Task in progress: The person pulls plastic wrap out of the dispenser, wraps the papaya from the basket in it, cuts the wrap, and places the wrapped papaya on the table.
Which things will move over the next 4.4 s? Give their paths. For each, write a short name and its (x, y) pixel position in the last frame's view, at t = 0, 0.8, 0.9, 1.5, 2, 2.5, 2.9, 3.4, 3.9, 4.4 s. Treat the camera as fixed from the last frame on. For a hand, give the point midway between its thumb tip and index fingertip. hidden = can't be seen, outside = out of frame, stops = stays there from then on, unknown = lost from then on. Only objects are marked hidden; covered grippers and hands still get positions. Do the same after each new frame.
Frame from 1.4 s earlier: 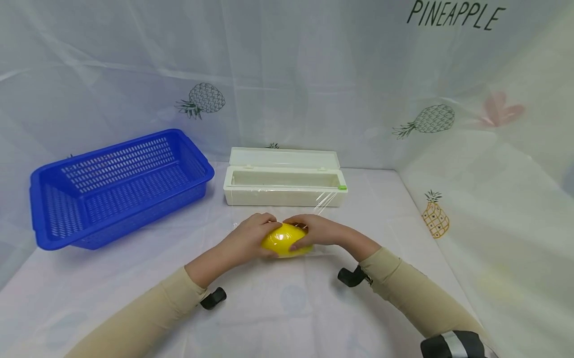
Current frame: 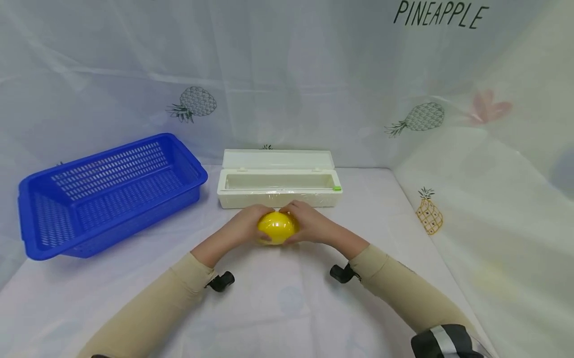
yellow papaya: (277, 228) (275, 218) stops
clear plastic wrap sheet: (278, 212) (276, 209) (276, 209) (276, 206) (277, 206) (283, 206) (288, 210) (309, 211) stops
left hand: (272, 228) (272, 218) (271, 217) (274, 213) (274, 212) (280, 207) (290, 202) (314, 193) (336, 187) (340, 187)
right hand: (282, 231) (281, 221) (281, 221) (281, 213) (281, 211) (287, 211) (315, 198) (334, 188) stops

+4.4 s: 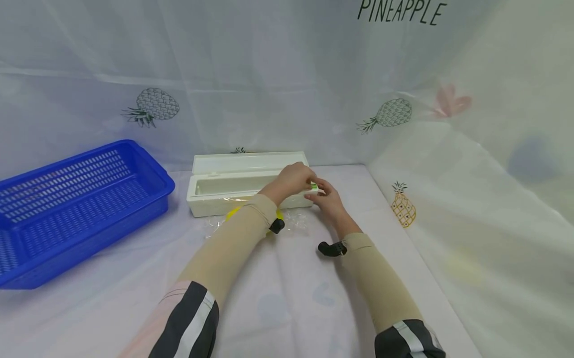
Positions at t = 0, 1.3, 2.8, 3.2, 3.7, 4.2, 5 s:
clear plastic wrap sheet: (285, 220) (285, 220) (285, 220) (285, 220) (244, 222) (244, 221) (239, 221)
green slide cutter: (314, 186) (254, 192) hidden hidden hidden hidden hidden
left hand: (316, 187) (255, 196) (205, 194) (237, 196) stops
right hand: (311, 187) (310, 188) (310, 189) (310, 189) (310, 188) (315, 171) (261, 201)

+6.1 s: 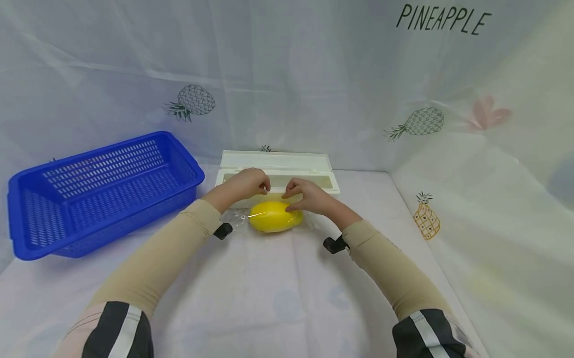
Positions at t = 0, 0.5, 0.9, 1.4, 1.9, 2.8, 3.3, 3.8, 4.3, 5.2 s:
yellow papaya: (275, 216) (272, 216) (270, 216) (270, 220) (273, 226) (279, 230) (275, 229) stops
clear plastic wrap sheet: (274, 213) (273, 214) (270, 215) (270, 219) (272, 228) (278, 238) (275, 239) stops
left hand: (268, 194) (265, 204) (264, 211) (269, 216) (269, 213) (279, 224) (278, 227) stops
right hand: (284, 206) (282, 207) (281, 209) (288, 215) (286, 212) (293, 224) (288, 223) (295, 230) (290, 255) (290, 277)

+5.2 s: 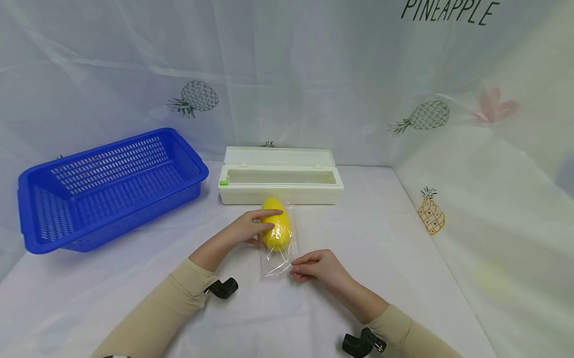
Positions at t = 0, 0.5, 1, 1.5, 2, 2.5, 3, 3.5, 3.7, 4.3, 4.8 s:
left hand: (278, 222) (276, 220) (277, 220) (277, 220) (278, 221) (278, 220) (276, 221) (263, 248) (267, 266) (267, 270) (270, 257)
right hand: (293, 272) (305, 268) (298, 260) (295, 266) (295, 271) (293, 268) (295, 269) (299, 264) (299, 264) (299, 262) (298, 259)

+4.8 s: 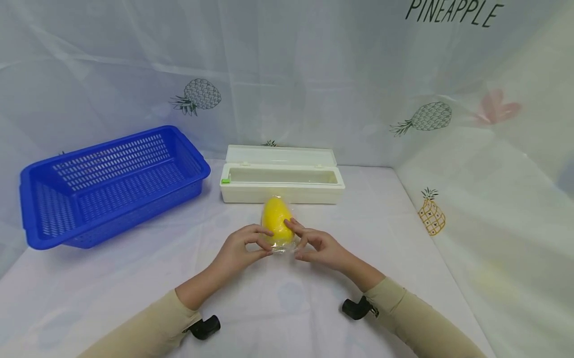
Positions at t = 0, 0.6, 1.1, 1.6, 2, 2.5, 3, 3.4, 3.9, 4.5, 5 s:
left hand: (272, 256) (272, 253) (274, 235) (279, 238) (276, 234) (274, 223) (275, 225) (272, 224) (268, 219) (266, 217) (259, 212)
right hand: (299, 258) (289, 253) (291, 236) (289, 235) (287, 234) (287, 224) (287, 224) (287, 216) (286, 219) (286, 223) (297, 209)

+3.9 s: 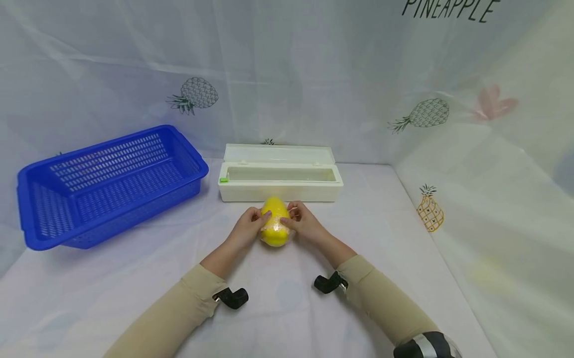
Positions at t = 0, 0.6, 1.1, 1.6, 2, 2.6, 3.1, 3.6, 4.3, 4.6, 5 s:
clear plastic wrap sheet: (274, 222) (273, 223) (270, 220) (275, 225) (279, 232) (278, 235) (280, 232) (269, 225) stops
left hand: (267, 218) (264, 216) (257, 211) (265, 219) (266, 217) (266, 213) (273, 212) (269, 205) stops
right hand: (284, 217) (284, 222) (295, 208) (292, 202) (279, 211) (275, 214) (285, 213) (279, 203) (274, 239) (258, 250) (266, 263)

